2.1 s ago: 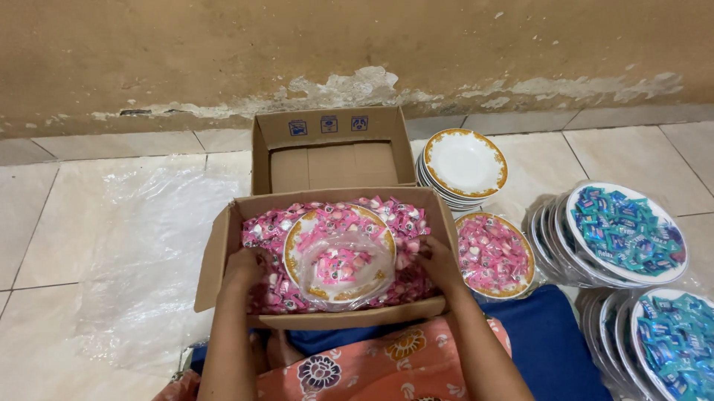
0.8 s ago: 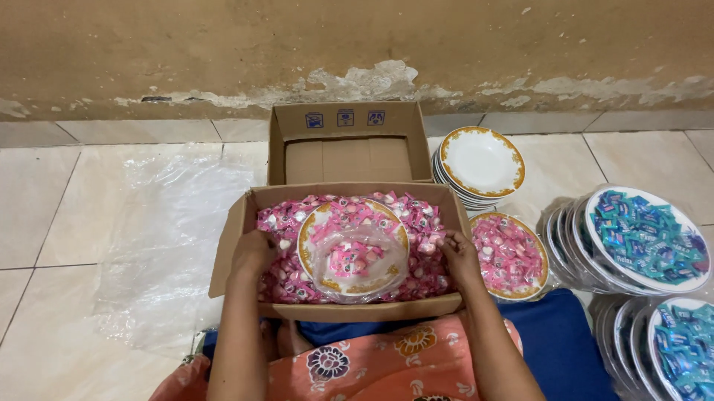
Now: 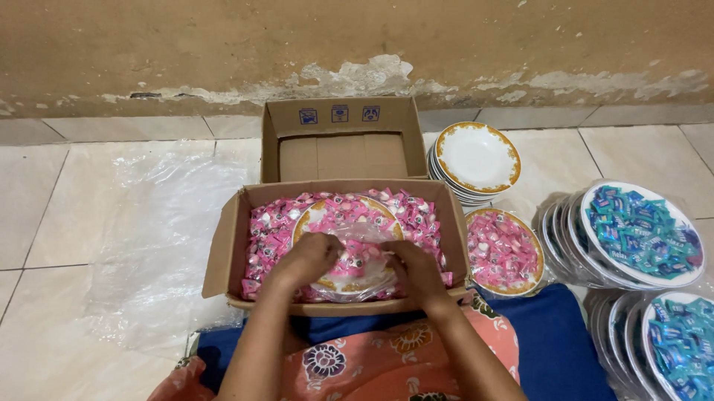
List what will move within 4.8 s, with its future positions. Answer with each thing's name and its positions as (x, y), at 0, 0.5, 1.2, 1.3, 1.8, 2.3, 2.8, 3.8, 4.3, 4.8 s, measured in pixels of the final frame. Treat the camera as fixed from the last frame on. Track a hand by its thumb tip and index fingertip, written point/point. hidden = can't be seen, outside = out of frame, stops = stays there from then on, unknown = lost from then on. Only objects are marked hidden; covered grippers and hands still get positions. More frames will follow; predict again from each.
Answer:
handful of pink wrapped candies: hidden hidden (273, 243) (275, 243) (307, 255) (342, 263) hidden hidden hidden hidden
handful of pink wrapped candies: hidden hidden (433, 242) (435, 242) (438, 253) (377, 246) hidden hidden hidden hidden
handful of pink wrapped candies: hidden hidden hidden hidden hidden hidden hidden (272, 244) (340, 259) hidden
handful of pink wrapped candies: hidden hidden hidden hidden hidden hidden hidden (428, 246) (416, 254) (368, 255)
left hand: (331, 260)/(335, 265) (284, 275)/(287, 273) (267, 262)/(280, 235) (278, 260)/(285, 233) (307, 259)/(313, 240) (339, 263)/(347, 248) (291, 279)/(289, 261) (272, 256)/(274, 246) (342, 271)/(343, 256) (345, 264)/(354, 233)
right hand: (391, 258)/(382, 245) (418, 280)/(411, 258) (432, 247)/(432, 232) (434, 243)/(433, 231) (447, 233)/(444, 235) (386, 243)/(383, 243) (408, 276)/(404, 260) (425, 240)/(428, 229) (415, 242)/(415, 233) (379, 258)/(367, 244)

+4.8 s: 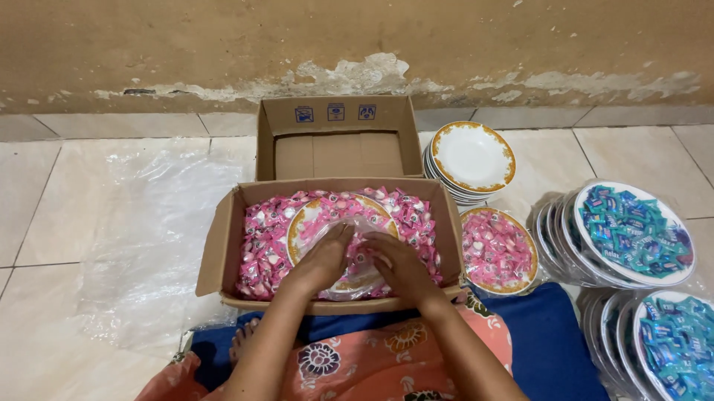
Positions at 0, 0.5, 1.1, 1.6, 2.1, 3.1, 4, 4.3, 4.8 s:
handful of pink wrapped candies: hidden hidden (277, 252) (260, 241) (267, 251) hidden hidden hidden hidden
handful of pink wrapped candies: hidden hidden (419, 243) (426, 237) (424, 238) (356, 248) hidden hidden hidden
left hand: (340, 263)/(350, 232) (286, 273)/(287, 247) (277, 260)/(281, 249) (255, 240)/(258, 238) (261, 254)/(261, 256) (346, 271)/(344, 276) (362, 270)/(356, 259) (352, 262)/(339, 257) (348, 262)/(339, 262)
right hand: (375, 258)/(363, 243) (404, 270)/(399, 250) (414, 243)/(410, 239) (425, 234)/(419, 228) (424, 235)/(420, 230) (366, 267)/(353, 250) (368, 280)/(352, 251) (365, 271)/(350, 256) (367, 272)/(353, 259)

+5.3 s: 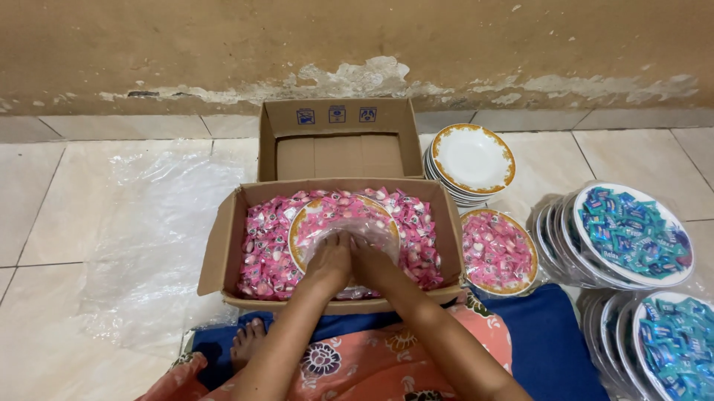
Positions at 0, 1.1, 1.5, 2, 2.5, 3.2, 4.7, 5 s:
handful of pink wrapped candies: hidden hidden hidden (270, 241) (306, 239) (338, 249) hidden hidden
handful of pink wrapped candies: hidden hidden hidden (426, 240) (430, 237) (392, 243) hidden hidden
left hand: (345, 262)/(346, 238) (289, 230)/(289, 220) (280, 261)/(285, 253) (277, 251)/(286, 237) (317, 248)/(324, 234) (319, 234)/(331, 227) (272, 248)/(273, 242) (282, 244)/(284, 235)
right hand: (350, 271)/(342, 242) (398, 232)/(391, 223) (409, 268)/(406, 257) (417, 245)/(423, 232) (418, 239)/(429, 217) (393, 240)/(390, 227) (426, 233)/(433, 220) (426, 234)/(436, 217)

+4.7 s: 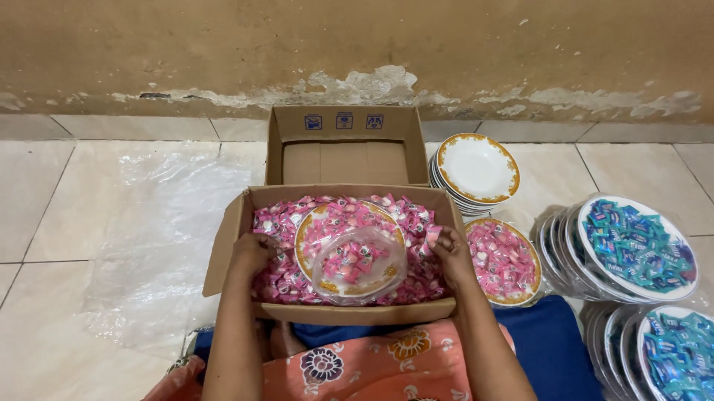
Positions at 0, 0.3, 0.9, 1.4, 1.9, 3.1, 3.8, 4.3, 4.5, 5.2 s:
handful of pink wrapped candies: (273, 245) (287, 242) (348, 251) hidden hidden hidden hidden hidden hidden hidden
handful of pink wrapped candies: (433, 235) (435, 235) (376, 258) hidden hidden hidden hidden hidden hidden hidden
handful of pink wrapped candies: hidden hidden hidden hidden (283, 251) (352, 251) hidden hidden hidden hidden
handful of pink wrapped candies: hidden hidden hidden hidden (424, 247) (366, 257) hidden hidden hidden hidden
handful of pink wrapped candies: hidden hidden hidden hidden hidden hidden hidden hidden (418, 253) (430, 243)
left hand: (276, 251)/(278, 245) (288, 248)/(289, 239) (341, 260)/(352, 239) (294, 280)/(295, 265) (280, 256)/(289, 250) (343, 259)/(354, 242) (295, 236)/(296, 226) (282, 276)/(288, 266) (270, 265)/(271, 261) (277, 235)/(280, 220)
right hand: (431, 241)/(437, 228) (430, 242)/(441, 225) (380, 265)/(379, 242) (412, 271)/(407, 258) (420, 255)/(420, 240) (351, 282)/(341, 266) (361, 279)/(348, 267) (405, 266)/(405, 265) (413, 255)/(412, 250) (423, 249)/(425, 226)

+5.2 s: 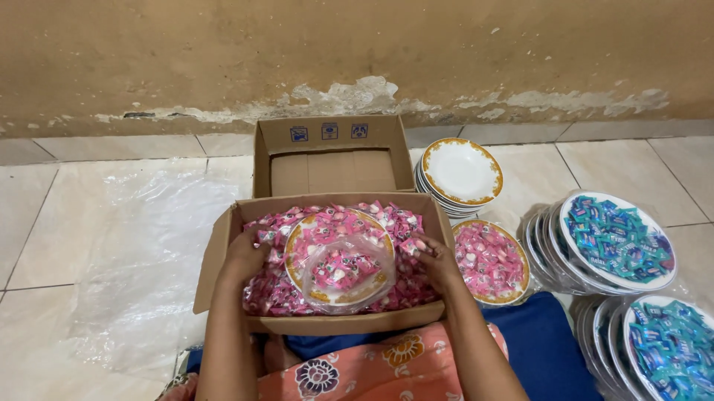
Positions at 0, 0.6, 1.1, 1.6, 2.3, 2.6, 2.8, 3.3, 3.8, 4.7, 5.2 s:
handful of pink wrapped candies: (264, 239) (341, 258) hidden hidden hidden hidden hidden hidden hidden hidden hidden
handful of pink wrapped candies: (418, 246) (359, 267) hidden hidden hidden hidden hidden hidden hidden hidden hidden
handful of pink wrapped candies: hidden hidden hidden hidden (276, 241) (349, 270) hidden hidden hidden hidden hidden
handful of pink wrapped candies: hidden hidden hidden hidden (419, 249) (404, 256) (358, 267) hidden hidden hidden hidden
left hand: (267, 246)/(269, 231) (335, 263)/(344, 250) (273, 263)/(271, 246) (272, 274)/(280, 263) (293, 248)/(291, 243) (348, 282)/(345, 270) (342, 281)/(341, 254) (355, 277)/(352, 264) (352, 274)/(349, 271) (278, 282)/(276, 263) (262, 282)/(265, 271)
right hand: (412, 252)/(413, 230) (365, 289)/(354, 262) (408, 255)/(404, 237) (407, 263)/(397, 256) (411, 252)/(412, 241) (400, 254)/(396, 242) (367, 286)/(351, 264) (346, 266)/(342, 266) (353, 296)/(350, 292) (405, 281)/(399, 264) (413, 257)/(411, 236)

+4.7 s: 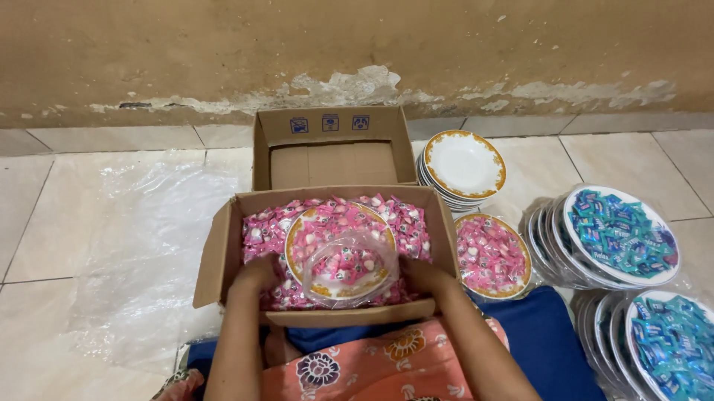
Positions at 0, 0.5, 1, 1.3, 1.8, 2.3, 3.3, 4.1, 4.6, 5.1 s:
handful of pink wrapped candies: hidden (271, 264) (263, 248) (259, 242) (329, 260) hidden hidden hidden hidden hidden
handful of pink wrapped candies: hidden (423, 244) (417, 244) (427, 243) (430, 240) (357, 265) hidden hidden hidden hidden
handful of pink wrapped candies: hidden hidden hidden hidden hidden hidden (268, 250) (344, 253) hidden hidden
handful of pink wrapped candies: hidden hidden hidden hidden hidden hidden (418, 250) (384, 257) (357, 255) hidden
left hand: (277, 277)/(276, 258) (261, 277)/(265, 265) (259, 256)/(259, 248) (254, 250)/(259, 241) (328, 268)/(333, 252) (302, 235)/(313, 224) (274, 261)/(274, 251) (341, 271)/(345, 244) (338, 259)/(349, 249) (290, 289)/(287, 270)
right hand: (406, 276)/(400, 259) (413, 252)/(412, 231) (411, 247)/(413, 232) (420, 245)/(417, 233) (426, 248)/(421, 228) (363, 268)/(356, 249) (417, 258)/(409, 243) (381, 265)/(385, 244) (348, 280)/(340, 270) (403, 249)/(402, 237)

